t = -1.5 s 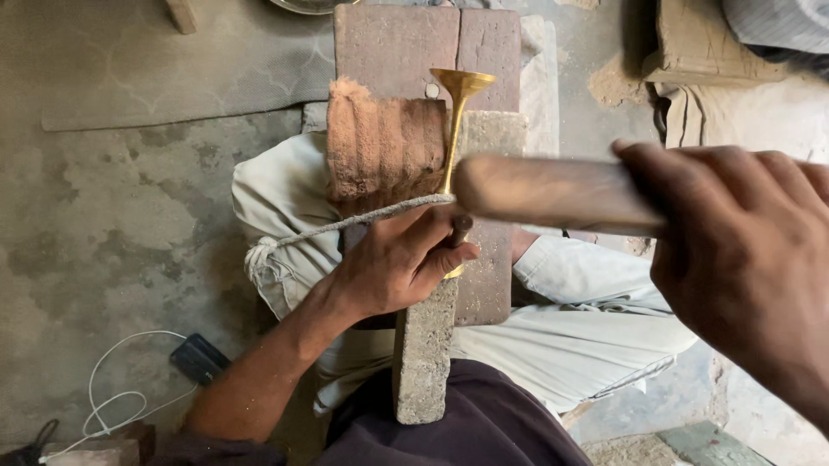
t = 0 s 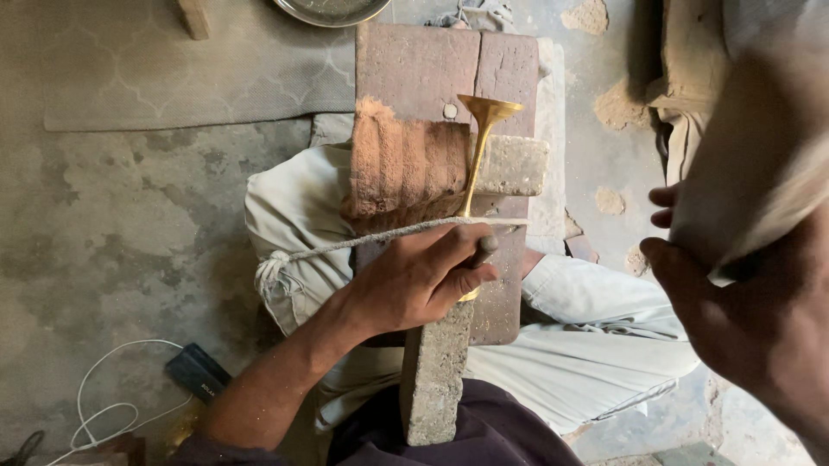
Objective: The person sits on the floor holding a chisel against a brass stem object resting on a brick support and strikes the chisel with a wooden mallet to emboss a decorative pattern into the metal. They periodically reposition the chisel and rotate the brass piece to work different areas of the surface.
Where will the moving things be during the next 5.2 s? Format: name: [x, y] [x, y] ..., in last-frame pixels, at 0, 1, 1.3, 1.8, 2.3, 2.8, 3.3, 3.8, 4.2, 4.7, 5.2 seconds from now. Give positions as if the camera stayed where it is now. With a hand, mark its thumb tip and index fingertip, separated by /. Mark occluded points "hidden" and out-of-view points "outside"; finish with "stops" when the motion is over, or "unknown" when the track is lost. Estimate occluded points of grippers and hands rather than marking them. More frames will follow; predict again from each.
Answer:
wooden mallet stick: [758, 168] [737, 157] [656, 198] [674, 162] [704, 117] [634, 320] [500, 457] [500, 457] [500, 457] [538, 374] [661, 273]
small metal chisel: [481, 252] [480, 248] [476, 248] [469, 248] [465, 242] [362, 245] [252, 362] [248, 398] [284, 351] [469, 265] [486, 275]
brass stemmed goblet: [469, 201] [469, 201] [469, 201] [469, 201] [469, 201] [469, 201] [469, 201] [436, 223] stops
left hand: [493, 281]/[493, 242] [489, 278]/[491, 239] [490, 277]/[483, 247] [483, 277]/[481, 245] [477, 271]/[470, 237] [377, 247]/[372, 235] [264, 359]/[245, 342] [258, 396]/[238, 376] [305, 356]/[286, 326] [485, 287]/[483, 246] [493, 292]/[500, 255]
right hand: [667, 246]/[694, 188] [663, 230]/[684, 152] [669, 228]/[669, 176] [652, 217]/[665, 129] [637, 212]/[641, 138] [651, 331]/[658, 292] [505, 352]/[512, 325] [449, 304]/[417, 277] [531, 326]/[525, 345] [530, 380]/[538, 354] [595, 332]/[622, 287]

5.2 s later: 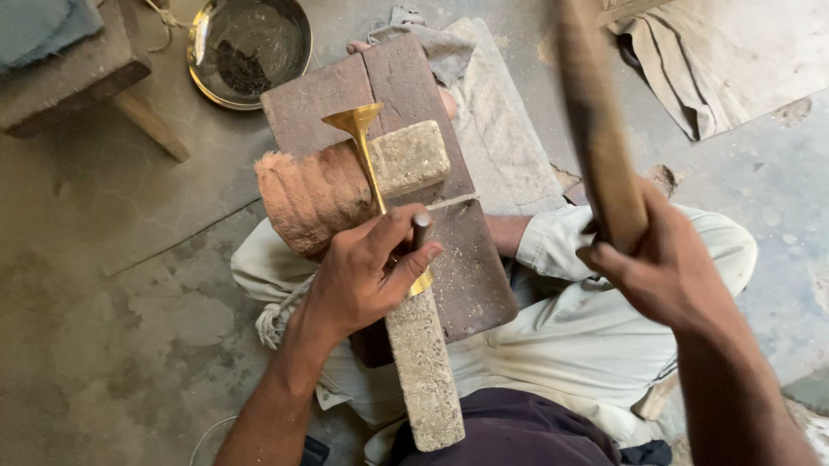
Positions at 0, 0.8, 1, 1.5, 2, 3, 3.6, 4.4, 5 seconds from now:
wooden mallet stick: [606, 162] [487, 132] [481, 128] [477, 165] [486, 161] [518, 196] [494, 193] [432, 163] [552, 149]
small metal chisel: [420, 237] [411, 227] [411, 225] [405, 225] [401, 226] [416, 241] [401, 241] [387, 246] [423, 234]
left hand: [435, 251]/[424, 212] [427, 250]/[418, 206] [426, 249]/[409, 222] [424, 249]/[408, 222] [419, 252]/[413, 217] [428, 266]/[406, 244] [418, 262]/[402, 230] [408, 267]/[394, 242] [438, 256]/[421, 219]
right hand: [589, 257]/[607, 199] [543, 194]/[544, 161] [535, 194]/[537, 161] [541, 192]/[517, 155] [540, 200]/[536, 163] [565, 184]/[562, 172] [563, 192]/[545, 173] [508, 202]/[504, 159] [543, 228]/[543, 172]

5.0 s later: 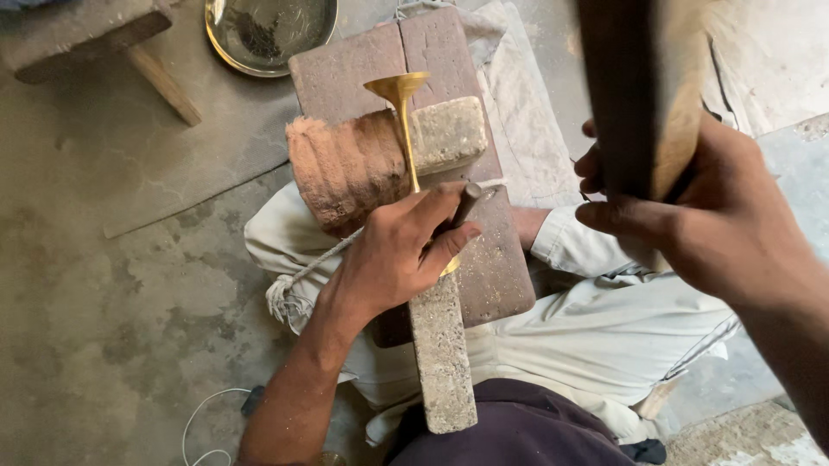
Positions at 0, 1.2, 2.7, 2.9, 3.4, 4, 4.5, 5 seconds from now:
wooden mallet stick: [641, 116] [619, 167] [621, 223] [707, 176] [688, 183] [649, 206] [687, 166] [642, 148]
small metal chisel: [462, 210] [458, 200] [515, 189] [511, 187] [513, 188] [431, 155] [449, 181] [487, 186]
left hand: [476, 233]/[461, 194] [471, 225]/[453, 193] [522, 211]/[526, 180] [513, 213]/[515, 178] [518, 213]/[518, 180] [465, 176]/[449, 151] [471, 211]/[449, 164] [481, 216]/[485, 174]
right hand: [591, 211]/[597, 153] [663, 176]/[637, 148] [621, 234]/[638, 202] [634, 221]/[667, 183] [621, 236]/[648, 205] [644, 239]/[666, 205] [657, 216]/[686, 193] [660, 166]/[667, 135]

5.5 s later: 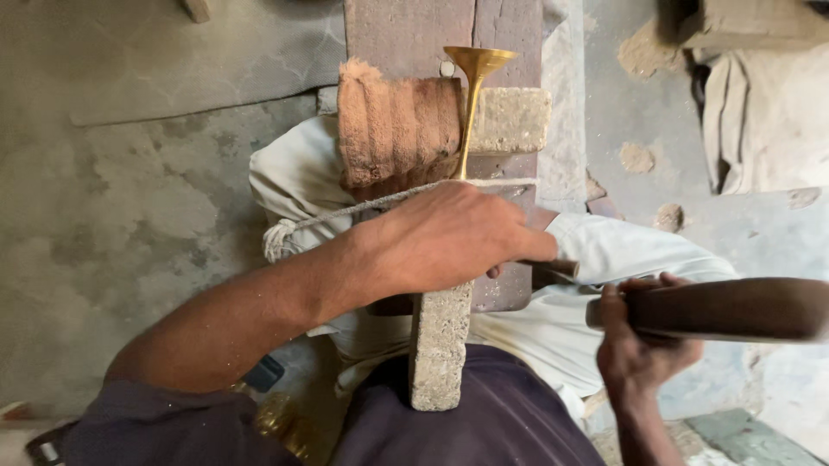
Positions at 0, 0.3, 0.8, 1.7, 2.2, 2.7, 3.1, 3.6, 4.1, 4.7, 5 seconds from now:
wooden mallet stick: [712, 311] [708, 269] [757, 181] [506, 140] [505, 154] [628, 115] [706, 122] [727, 197] [643, 235] [589, 68] [473, 46]
small metal chisel: [544, 264] [494, 181] [506, 198] [413, 220] [409, 255] [435, 198] [446, 175] [501, 193] [511, 224] [442, 186] [408, 192]
left hand: [512, 243]/[554, 245] [495, 214]/[504, 183] [492, 213]/[506, 187] [445, 225]/[432, 224] [438, 231]/[418, 225] [471, 211]/[449, 195] [476, 198]/[460, 175] [484, 220]/[498, 180] [477, 219]/[531, 197] [456, 210]/[447, 184] [437, 215]/[418, 208]
right hand: [620, 293]/[667, 279] [641, 287]/[678, 277] [661, 221]/[716, 168] [571, 149]/[518, 81] [548, 144]/[494, 91] [683, 118]/[684, 35] [712, 173]/[757, 106] [717, 216]/[750, 190] [637, 236]/[667, 208] [607, 76]/[621, 40] [528, 64]/[512, 17]

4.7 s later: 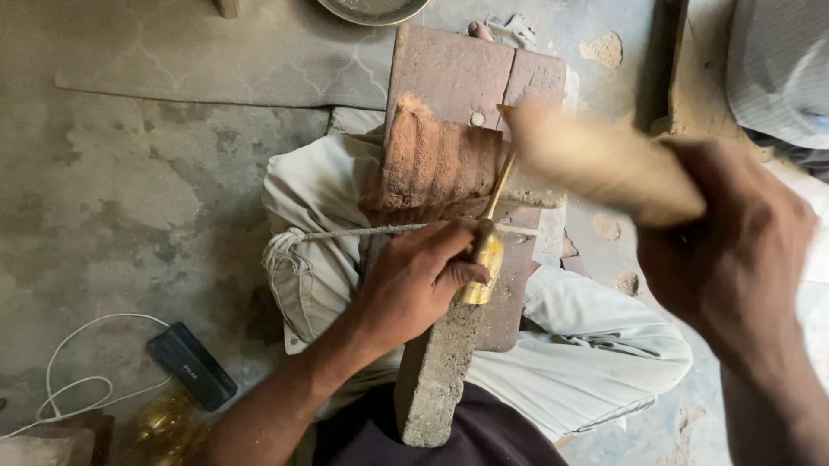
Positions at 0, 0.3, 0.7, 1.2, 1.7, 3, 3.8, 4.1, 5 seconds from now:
wooden mallet stick: [628, 175] [540, 137] [553, 200] [529, 165] [586, 194] [609, 164] [580, 182] [651, 260] [767, 364]
small metal chisel: [478, 243] [447, 244] [426, 263] [414, 243] [451, 251] [474, 245] [466, 251] [376, 254] [502, 271]
left hand: [487, 268]/[483, 243] [474, 271]/[452, 259] [454, 261]/[436, 255] [450, 261]/[430, 260] [478, 275]/[469, 236] [478, 281]/[466, 253] [473, 285]/[454, 262] [406, 282]/[396, 261] [513, 303]/[512, 261]
right hand: [643, 185]/[658, 160] [586, 163]/[580, 124] [607, 206]/[581, 164] [576, 174]/[542, 109] [632, 190]/[597, 162] [581, 209]/[592, 160] [593, 223]/[592, 201] [601, 296]/[631, 295] [697, 398]/[739, 374]

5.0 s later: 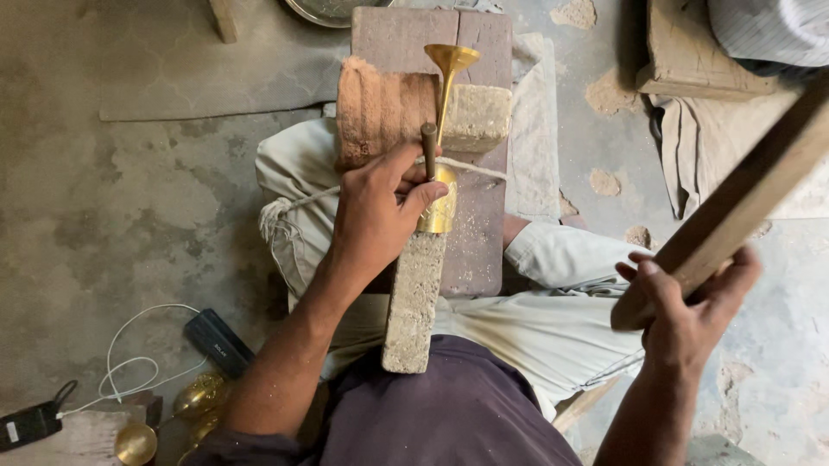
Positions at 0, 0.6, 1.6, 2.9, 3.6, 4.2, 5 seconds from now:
wooden mallet stick: [719, 220] [509, 97] [512, 31] [449, 54] [446, 72] [436, 83] [439, 40]
small metal chisel: [430, 155] [442, 144] [436, 141] [421, 146] [418, 147] [416, 154] [413, 158]
left hand: [446, 187]/[437, 145] [451, 175]/[436, 144] [445, 169]/[434, 133] [432, 172]/[422, 148] [430, 173]/[420, 141] [424, 181]/[412, 157] [420, 187]/[412, 156]
right hand: [653, 267]/[700, 242] [542, 104]/[553, 82] [540, 83]/[549, 61] [494, 96]/[502, 71] [524, 116]/[520, 100] [494, 105]/[497, 80] [495, 98]/[494, 70]

